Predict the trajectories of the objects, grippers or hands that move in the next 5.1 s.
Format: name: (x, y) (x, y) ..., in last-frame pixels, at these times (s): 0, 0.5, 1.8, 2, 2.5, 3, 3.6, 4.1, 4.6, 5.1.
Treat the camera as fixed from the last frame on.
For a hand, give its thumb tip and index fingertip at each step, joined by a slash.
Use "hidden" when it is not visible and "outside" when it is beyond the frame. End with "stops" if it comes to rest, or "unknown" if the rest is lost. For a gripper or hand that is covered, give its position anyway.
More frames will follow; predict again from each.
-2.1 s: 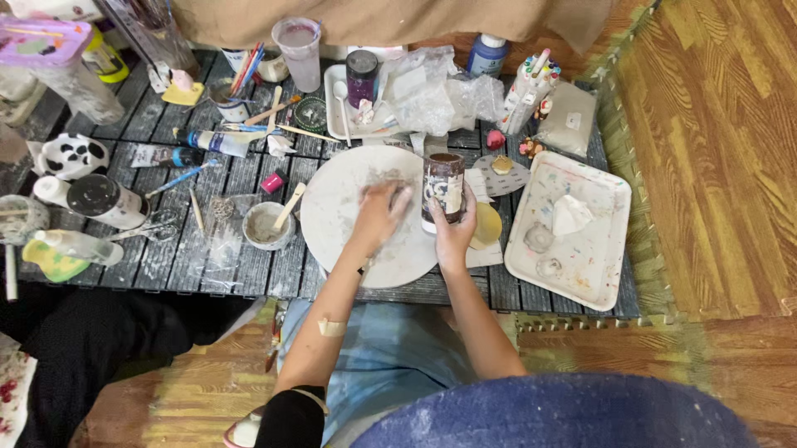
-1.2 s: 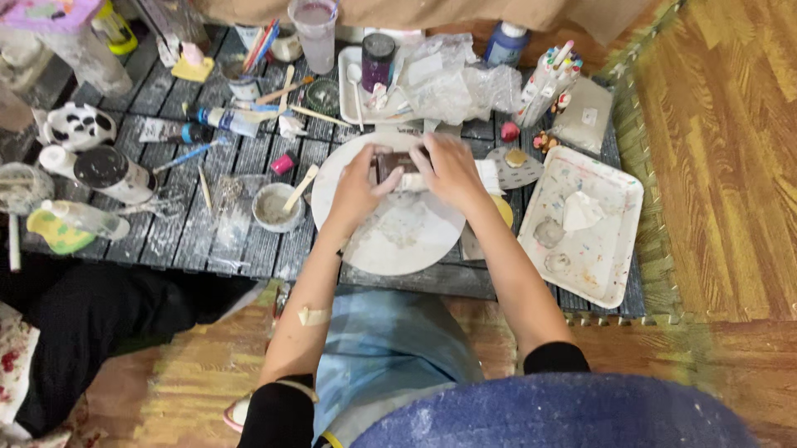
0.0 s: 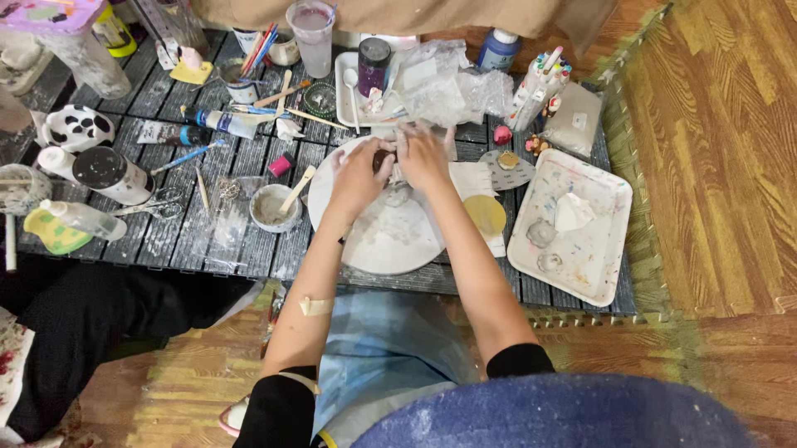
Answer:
brown jar with white lid: (397, 162) (389, 165) (392, 161) (398, 177) (393, 149) (393, 149) (401, 153) (402, 150) (433, 142) (451, 157)
left hand: (393, 160)/(387, 147) (375, 141)/(379, 141) (379, 157)/(378, 139) (390, 187)/(390, 159) (399, 205)/(381, 166) (401, 221)/(390, 188) (394, 221)/(391, 197) stops
right hand: (400, 128)/(397, 120) (388, 132)/(394, 143) (393, 146)/(386, 133) (403, 169)/(396, 150) (399, 119)/(405, 128) (401, 125)/(410, 125) (410, 126)/(416, 139) (407, 131)/(411, 129) (439, 121)/(416, 123) (479, 134)/(432, 129)

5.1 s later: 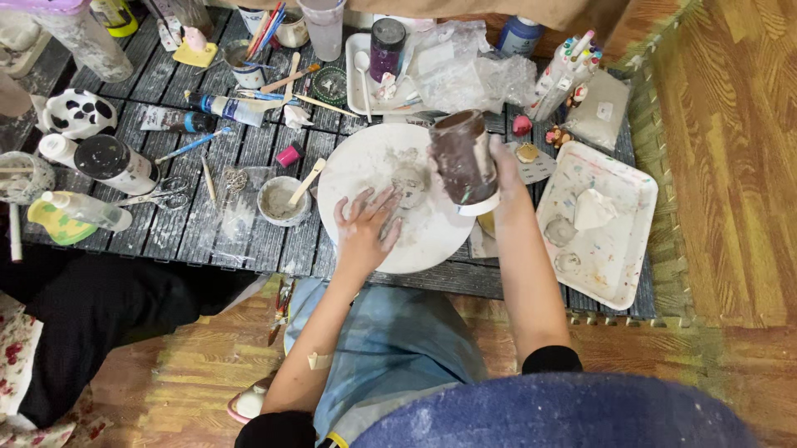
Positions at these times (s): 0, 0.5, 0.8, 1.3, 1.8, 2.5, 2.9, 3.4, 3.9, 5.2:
brown jar with white lid: (464, 162) (399, 185) (405, 171) (409, 167) (394, 175) (402, 200) (406, 168) (405, 204) (406, 169) (412, 194)
left hand: (399, 222)/(399, 197) (393, 212)/(365, 170) (405, 197)/(380, 154) (404, 148)/(405, 135) (376, 158)/(381, 151) (391, 190)/(387, 167) (386, 120)/(390, 121) (400, 209)/(400, 185) (387, 147)/(385, 147) (368, 199)/(365, 175)
right hand: (496, 139)/(445, 132) (393, 208)/(376, 162) (402, 151)/(404, 152) (407, 156)/(416, 158) (390, 161)/(390, 152) (397, 194)/(393, 174) (400, 116)/(407, 117) (411, 192)/(408, 178) (406, 132)/(413, 127) (411, 223)/(426, 167)

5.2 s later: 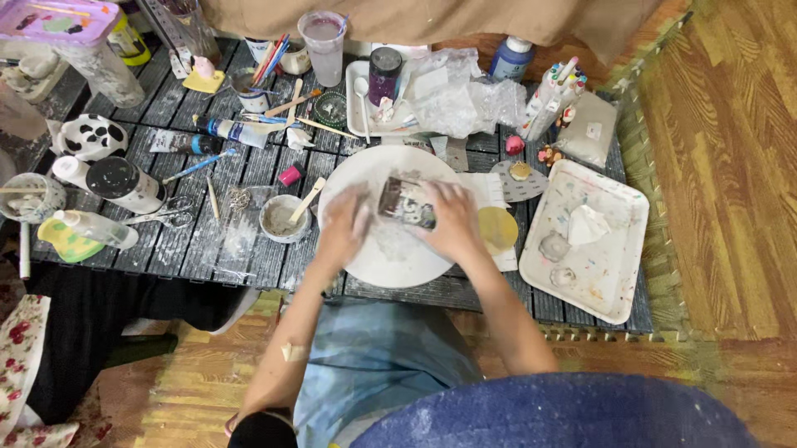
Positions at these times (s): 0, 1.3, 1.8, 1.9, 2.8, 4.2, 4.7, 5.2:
brown jar with white lid: (411, 203) (399, 181) (407, 199) (409, 205) (386, 172) (388, 186) stops
left hand: (369, 208)/(366, 185) (388, 150)/(383, 143) (403, 205)/(396, 174) (412, 215)/(404, 183) (376, 182)/(366, 163) (400, 243)/(355, 198) (380, 228)/(338, 186) (380, 236)/(345, 190)
right hand: (410, 231)/(424, 177) (392, 149)/(395, 148) (406, 189)/(404, 178) (410, 191)/(409, 179) (399, 133)/(399, 130) (348, 164)/(368, 160) (346, 153)/(369, 162) (363, 157)/(376, 138)

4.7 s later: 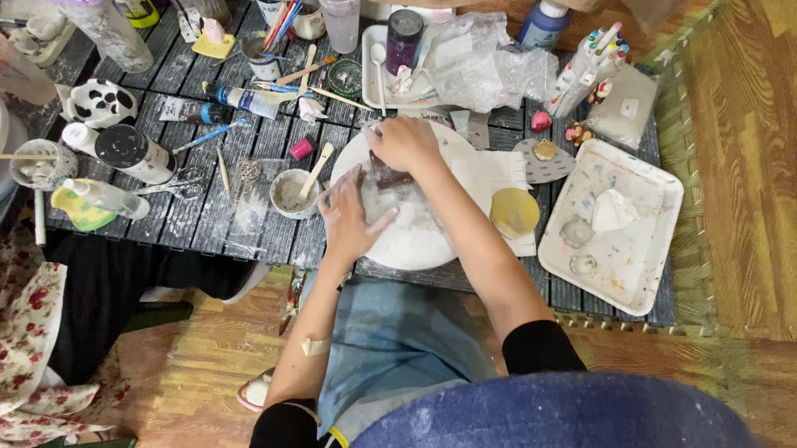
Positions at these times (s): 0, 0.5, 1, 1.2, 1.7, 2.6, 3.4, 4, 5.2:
brown jar with white lid: (397, 169) (402, 170) (412, 198) (411, 189) (409, 179) (390, 181) (403, 201) (475, 161) (476, 173)
left hand: (398, 213)/(356, 168) (398, 221)/(363, 172) (388, 220)/(360, 177) (391, 221)/(362, 177) (387, 220)/(358, 180) (359, 239)/(358, 227) (384, 264)/(376, 259) (417, 247)/(402, 253) (415, 205)/(419, 175)
right hand: (365, 133)/(388, 143) (382, 138)/(396, 117) (394, 193)/(397, 157) (395, 170)/(397, 138) (392, 154)/(392, 132) (358, 183)/(363, 159) (373, 230)/(368, 196) (520, 147)/(490, 135) (513, 161)/(491, 148)

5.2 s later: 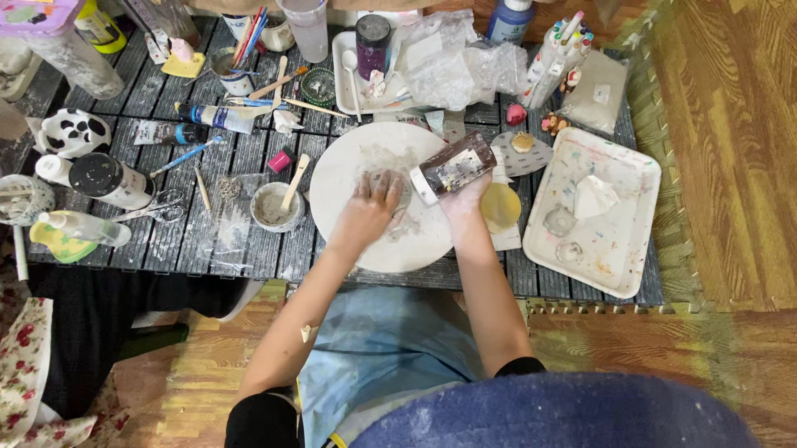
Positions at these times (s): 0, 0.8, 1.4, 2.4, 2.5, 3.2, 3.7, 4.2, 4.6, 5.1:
brown jar with white lid: (453, 168) (452, 171) (448, 159) (454, 168) (459, 171) (402, 176) (378, 197) (377, 184) (378, 189) (378, 197)
lump of grey clay: (385, 192) (378, 175) (387, 192) (384, 179) (386, 179) (375, 205) stops
left hand: (395, 206)/(395, 176) (383, 182)/(380, 171) (380, 224)/(369, 214) (413, 185)/(405, 153) (414, 189)/(408, 158) (351, 206)/(348, 173) (371, 220)/(345, 186) (334, 212)/(330, 182) (319, 230)/(312, 189) (311, 225)/(310, 186)
right hand: (489, 153)/(466, 141) (490, 156)/(467, 141) (491, 148)/(467, 133) (499, 151)/(466, 139) (507, 153)/(462, 141) (380, 208)/(381, 172) (364, 224)/(358, 183) (354, 143)/(362, 138) (346, 147)/(355, 144) (358, 172)/(355, 149)

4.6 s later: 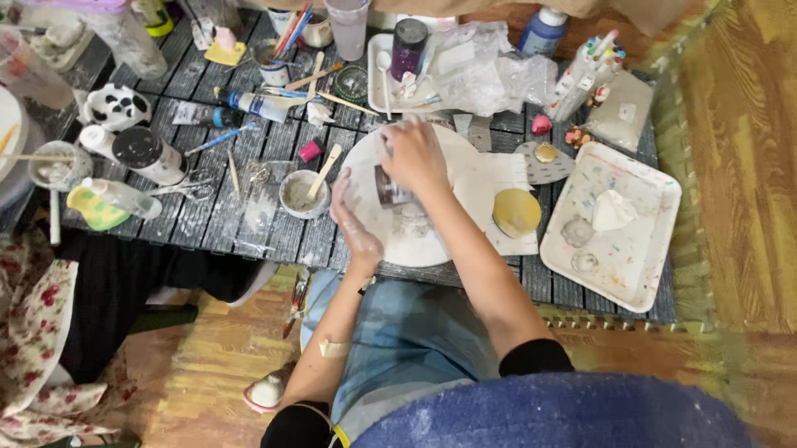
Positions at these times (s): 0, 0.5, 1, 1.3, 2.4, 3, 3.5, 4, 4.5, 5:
brown jar with white lid: (406, 183) (405, 191) (405, 177) (408, 206) (427, 226) (423, 165) (431, 209) (422, 154) (432, 204) (433, 177)
left hand: (351, 216)/(345, 176) (343, 210)/(342, 173) (354, 217)/(350, 181) (343, 228)/(345, 181) (377, 281)/(368, 219) (391, 209)/(370, 180) (387, 227)/(364, 187) (399, 233)/(367, 194) (407, 241)/(381, 206) (398, 227)/(371, 198)
right hand: (380, 139)/(388, 137) (389, 165)/(388, 141) (382, 136)/(392, 126) (377, 206)/(381, 179) (417, 217)/(416, 201) (413, 115)/(418, 101) (416, 189)/(413, 177) (408, 101)/(407, 88) (421, 195)/(420, 173) (400, 155)/(405, 153)

